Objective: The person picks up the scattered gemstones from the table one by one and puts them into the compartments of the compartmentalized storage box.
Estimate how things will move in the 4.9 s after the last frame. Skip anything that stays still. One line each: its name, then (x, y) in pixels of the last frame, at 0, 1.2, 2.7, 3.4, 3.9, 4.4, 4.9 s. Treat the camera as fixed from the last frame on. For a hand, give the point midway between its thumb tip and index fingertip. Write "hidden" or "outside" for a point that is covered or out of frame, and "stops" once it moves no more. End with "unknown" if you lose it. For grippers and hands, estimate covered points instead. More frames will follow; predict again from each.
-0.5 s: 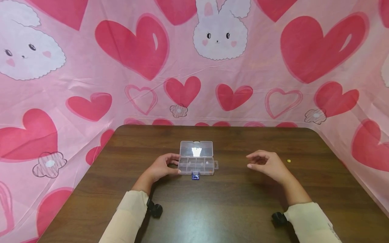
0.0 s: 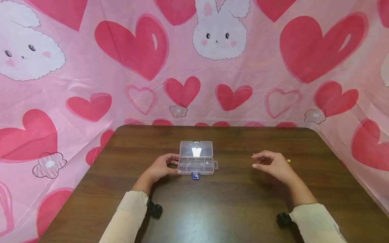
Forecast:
right hand: (254, 162) (275, 162) (291, 160) (291, 161) (290, 162) (290, 161) (289, 159)

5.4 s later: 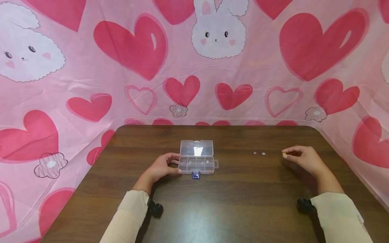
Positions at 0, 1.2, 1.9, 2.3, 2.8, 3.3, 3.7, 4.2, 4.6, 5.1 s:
small yellow gemstone: (284, 155) (269, 157) (256, 159) (250, 162) (241, 165) (234, 166) (230, 165) (224, 162) (217, 162) (209, 164)
right hand: (286, 155) (270, 157) (257, 160) (250, 163) (241, 166) (234, 168) (229, 168) (223, 164) (216, 165) (208, 166)

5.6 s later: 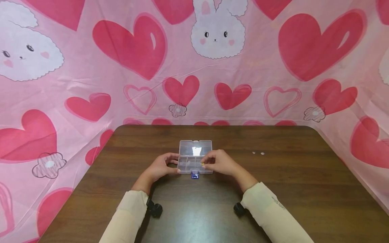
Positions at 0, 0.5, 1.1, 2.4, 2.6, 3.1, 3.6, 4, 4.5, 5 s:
right hand: (202, 167) (200, 168) (200, 167) (219, 163) (220, 163) (227, 162) (234, 161) (239, 159) (244, 159) (249, 158)

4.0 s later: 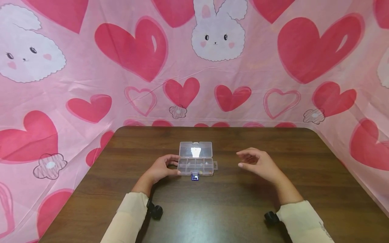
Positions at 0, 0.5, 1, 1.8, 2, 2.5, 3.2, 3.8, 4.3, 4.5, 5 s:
right hand: (239, 161) (244, 160) (249, 159) (257, 159) (259, 159) (266, 158) (268, 157) (266, 157) stops

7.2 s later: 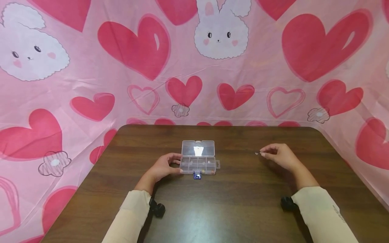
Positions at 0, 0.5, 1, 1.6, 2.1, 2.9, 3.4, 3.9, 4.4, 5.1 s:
small round white gemstone: (261, 153) (257, 154) (250, 155) (240, 156) (231, 157) (220, 159) (212, 161) (206, 162) (202, 162) (196, 165)
right hand: (263, 154) (258, 155) (251, 157) (241, 158) (232, 159) (220, 161) (213, 163) (206, 164) (201, 164) (195, 167)

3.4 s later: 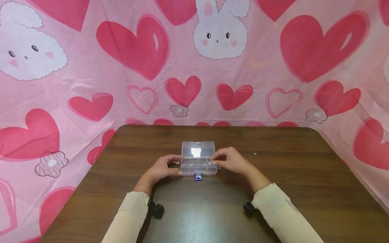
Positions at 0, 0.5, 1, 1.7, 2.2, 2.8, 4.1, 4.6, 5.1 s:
small round white gemstone: (211, 161) (205, 162) (201, 162) (195, 165) hidden hidden hidden hidden hidden
right hand: (212, 163) (205, 164) (200, 165) (194, 168) (195, 167) (200, 163) (217, 164) (222, 162) (229, 161)

